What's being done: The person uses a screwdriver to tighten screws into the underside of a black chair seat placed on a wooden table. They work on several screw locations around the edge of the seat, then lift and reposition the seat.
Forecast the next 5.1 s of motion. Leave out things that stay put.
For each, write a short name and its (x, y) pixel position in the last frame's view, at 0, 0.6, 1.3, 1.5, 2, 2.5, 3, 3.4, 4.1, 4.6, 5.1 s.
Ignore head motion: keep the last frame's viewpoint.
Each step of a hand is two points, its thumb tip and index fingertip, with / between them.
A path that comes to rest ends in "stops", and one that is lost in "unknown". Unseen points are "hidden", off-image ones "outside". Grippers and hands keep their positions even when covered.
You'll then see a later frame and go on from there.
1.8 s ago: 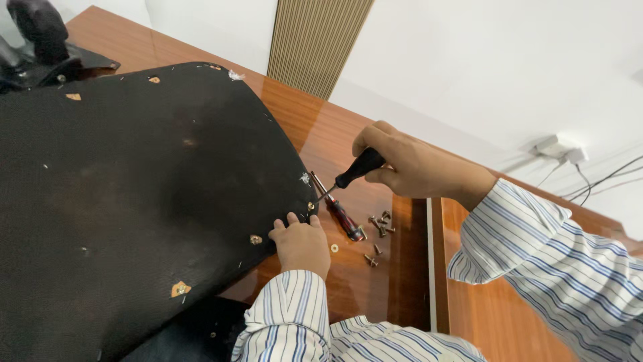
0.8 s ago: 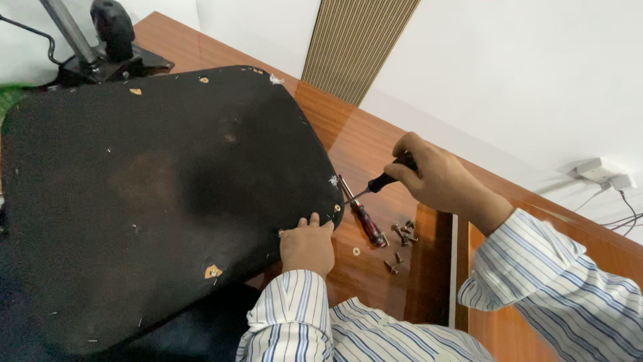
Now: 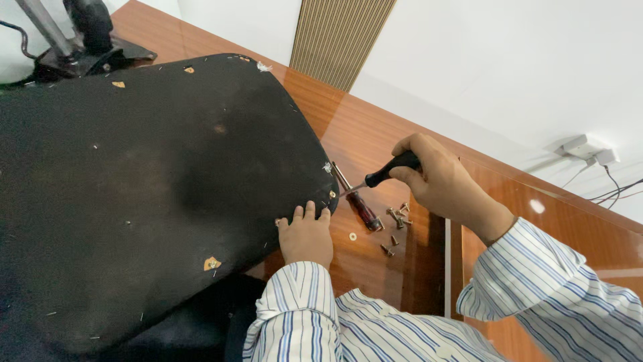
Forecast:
black-handled screwdriver: (380, 176) (376, 173) (374, 168) (371, 177) (368, 180) (372, 180) (370, 186) (365, 181) (361, 173) stops
left hand: (323, 228)/(324, 208) (323, 228)/(325, 208) (324, 228)/(325, 208) (323, 230)/(324, 208) (319, 230)/(321, 207) (318, 232)/(321, 207) (333, 218)/(325, 188) (363, 195)/(353, 188) (364, 175)/(356, 176) (363, 178)/(353, 181) (362, 185)/(352, 191)
right hand: (393, 172)/(400, 155) (390, 172)/(394, 153) (385, 164)/(389, 146) (384, 183)/(385, 161) (381, 186)/(380, 169) (385, 188)/(384, 173) (382, 194)/(381, 182) (368, 194)/(378, 178) (472, 134)/(405, 115) (471, 108)/(444, 92) (365, 172)/(397, 99)

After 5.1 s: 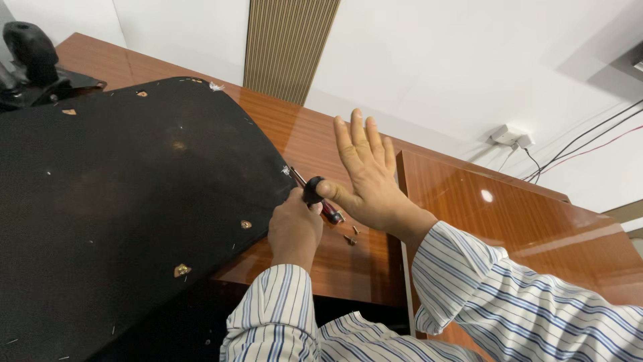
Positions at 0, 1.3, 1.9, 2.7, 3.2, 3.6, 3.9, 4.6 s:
black-handled screwdriver: (312, 192) (338, 180) (331, 193) (325, 190) (325, 192) (326, 191) (323, 187) (315, 195)
left hand: (318, 201)/(309, 207) (298, 247)/(295, 241) (299, 252)/(293, 251) (302, 247)/(292, 246) (298, 250)/(291, 253) (297, 252)/(290, 253) (297, 250)/(292, 251) (308, 249)/(296, 247)
right hand: (318, 188)/(338, 116) (349, 186)/(353, 166) (348, 203)/(344, 182) (339, 194)/(328, 173) (346, 200)/(331, 179) (347, 198)/(334, 178) (345, 192)/(330, 173) (315, 205)/(322, 179)

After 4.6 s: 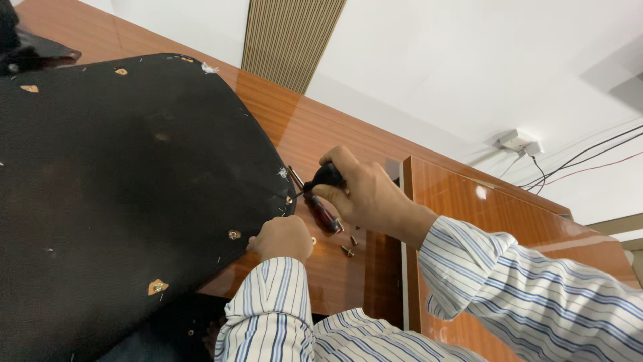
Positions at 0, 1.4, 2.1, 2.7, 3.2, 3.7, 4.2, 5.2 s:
black-handled screwdriver: (318, 181) (325, 177) (329, 182) (337, 169) (334, 167) (332, 172) (334, 176) (329, 171)
left hand: (306, 237)/(294, 234) (295, 232)/(285, 231) (299, 238)/(286, 235) (289, 243)/(286, 246) stops
right hand: (318, 191)/(327, 165) (344, 185)/(331, 160) (344, 189)/(350, 165) (350, 160)/(360, 145) (344, 161)/(354, 147) (341, 162)/(356, 156) (344, 174)/(352, 158) (343, 170)/(338, 158)

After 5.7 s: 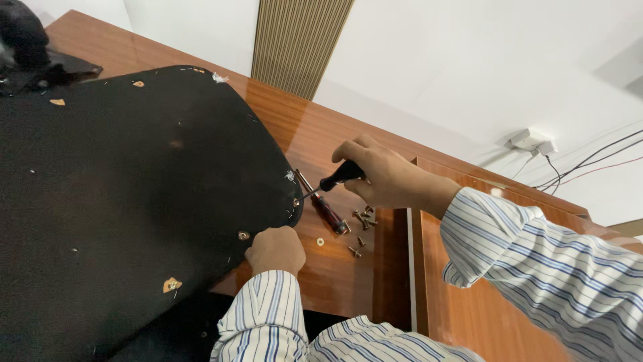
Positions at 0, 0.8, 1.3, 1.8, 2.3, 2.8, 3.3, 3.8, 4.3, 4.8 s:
right hand: (343, 183)/(334, 159) (341, 184)/(344, 169) (336, 175)/(349, 174) (339, 187)/(345, 174) (341, 154)/(353, 165) (344, 166)/(347, 152) (353, 178)/(352, 154) (338, 181)/(334, 154) (356, 176)/(343, 157) (354, 179)/(337, 169)

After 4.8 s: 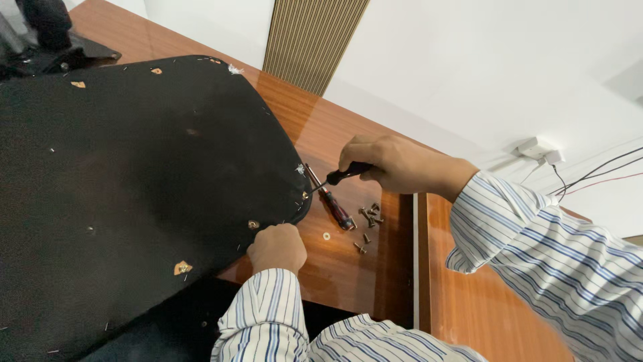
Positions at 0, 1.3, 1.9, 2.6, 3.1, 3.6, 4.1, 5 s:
black-handled screwdriver: (339, 176) (335, 176) (342, 170) (345, 179) (362, 186) (360, 186) (359, 180) (354, 169)
left hand: (293, 242)/(290, 245) (311, 207)/(302, 198) (340, 182)/(341, 173) (352, 179)/(341, 176) (368, 196)/(360, 178) (371, 205)/(353, 175) (363, 197)/(350, 174) (353, 179)/(348, 175)
right hand: (362, 179)/(346, 168) (349, 179)/(351, 166) (338, 180)/(356, 177) (340, 189)/(352, 188) (369, 186)/(382, 175) (367, 191)/(375, 174) (366, 184)/(373, 165) (358, 177)/(363, 156)

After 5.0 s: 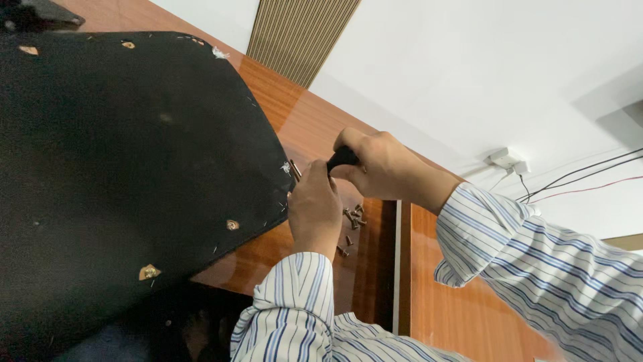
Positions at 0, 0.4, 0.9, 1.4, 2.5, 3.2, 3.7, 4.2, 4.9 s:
black-handled screwdriver: (332, 164) (321, 171) (314, 171) (313, 177) (316, 178) (308, 180) (325, 175) (324, 192) (319, 182)
left hand: (331, 174)/(325, 170) (323, 186)/(309, 179) (285, 226)/(280, 203) (287, 229)/(280, 201) (283, 226)/(279, 200) (294, 231)/(279, 197) (283, 224)/(276, 197) stops
right hand: (335, 171)/(341, 151) (334, 172)/(333, 147) (330, 166)/(327, 144) (332, 178)/(317, 157) (328, 183)/(331, 155) (315, 187)/(323, 173) (342, 183)/(341, 162) (338, 203)/(341, 183) (323, 194)/(330, 182)

